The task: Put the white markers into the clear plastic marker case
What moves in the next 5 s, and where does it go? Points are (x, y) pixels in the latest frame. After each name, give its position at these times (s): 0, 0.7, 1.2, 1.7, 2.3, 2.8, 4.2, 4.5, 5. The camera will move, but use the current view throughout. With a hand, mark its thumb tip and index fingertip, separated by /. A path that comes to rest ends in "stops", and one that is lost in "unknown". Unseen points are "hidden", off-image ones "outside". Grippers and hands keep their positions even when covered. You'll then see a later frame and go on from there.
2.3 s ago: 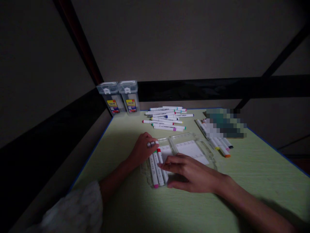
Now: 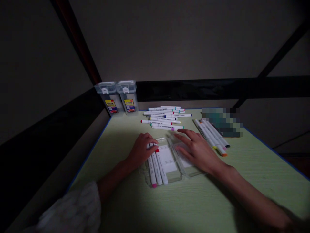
left hand: (156, 146)/(158, 146) (156, 147)/(158, 145) (156, 147)/(158, 146) (156, 147)/(158, 145) (156, 147)/(158, 146) (155, 146)/(157, 142) (153, 141)/(150, 132) (151, 140)/(149, 132) (149, 140)/(150, 133)
right hand: (178, 147)/(173, 135) (180, 143)/(180, 132) (180, 143)/(182, 134) (178, 143)/(181, 130) (178, 144)/(178, 133) stops

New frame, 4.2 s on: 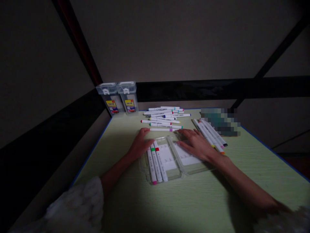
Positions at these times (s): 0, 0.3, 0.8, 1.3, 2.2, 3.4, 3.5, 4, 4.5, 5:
left hand: (153, 141)/(150, 132) (151, 139)/(149, 132) (149, 139)/(150, 133) (147, 139)/(151, 140) (147, 140)/(151, 140) (148, 135)/(148, 129) (148, 135)/(149, 129) (148, 135)/(151, 132) (151, 136)/(151, 133) (151, 138)/(150, 134)
right hand: (178, 142)/(177, 132) (178, 142)/(176, 132) (179, 142)/(177, 132) (178, 142)/(177, 131) (178, 142)/(176, 131) (182, 137)/(179, 127) (182, 136)/(179, 127) (184, 135)/(179, 129) stops

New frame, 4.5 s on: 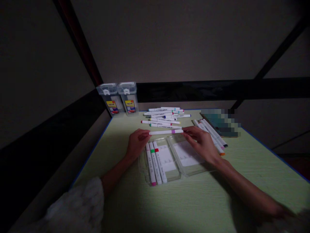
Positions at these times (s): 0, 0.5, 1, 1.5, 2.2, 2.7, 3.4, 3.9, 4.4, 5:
white marker with purple band: (166, 132) (167, 133) (173, 140) (172, 140) (173, 138) (175, 139) (177, 138) (179, 136) (178, 138) (174, 146)
left hand: (151, 136)/(151, 133) (152, 138)/(150, 135) (156, 142)/(155, 139) (156, 143)/(157, 139) (156, 143)/(158, 140) (156, 142)/(158, 140) (158, 143)/(160, 143) (163, 150)/(164, 149) (167, 157)/(164, 155) (160, 145)/(163, 147)
right hand: (184, 135)/(181, 132) (184, 134)/(183, 132) (180, 138)/(178, 139) (178, 140)/(175, 141) (178, 140)/(177, 137) (178, 141)/(178, 139) (180, 138)/(182, 135) (180, 140)/(182, 134) (178, 139)/(176, 139) (173, 145)/(170, 140)

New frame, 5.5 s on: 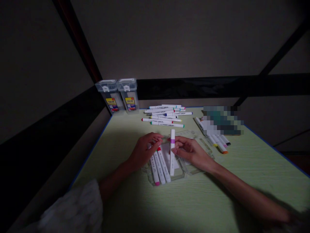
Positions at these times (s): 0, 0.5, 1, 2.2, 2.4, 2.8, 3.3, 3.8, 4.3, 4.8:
white marker with purple band: (172, 152) (171, 156) (171, 156) (166, 159) stops
left hand: (161, 142)/(163, 139) (160, 143)/(165, 136) (160, 144)/(165, 132) (153, 140)/(160, 138) (154, 140)/(160, 138) (154, 142)/(160, 139) stops
right hand: (171, 150)/(174, 151) (169, 153)/(165, 145) (168, 153)/(163, 144) (167, 158)/(162, 143) (167, 158)/(162, 143) (167, 158)/(161, 145) (166, 158)/(161, 147) stops

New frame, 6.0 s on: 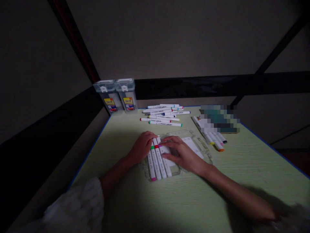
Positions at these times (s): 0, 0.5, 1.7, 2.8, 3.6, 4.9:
white marker with purple band: (164, 157) (163, 152) stops
white marker with teal ends: (165, 124) (165, 124) (164, 124) (163, 123) (164, 131) (168, 149)
left hand: (152, 140)/(158, 140) (153, 134)/(160, 136) (147, 128)/(150, 121) (149, 123)/(148, 118) (154, 123)/(155, 120) (163, 133)/(167, 130)
right hand: (163, 155)/(158, 146) (163, 150)/(159, 142) (182, 131)/(180, 126) (181, 127)/(175, 126) (176, 147)/(168, 145) (171, 168)/(175, 166)

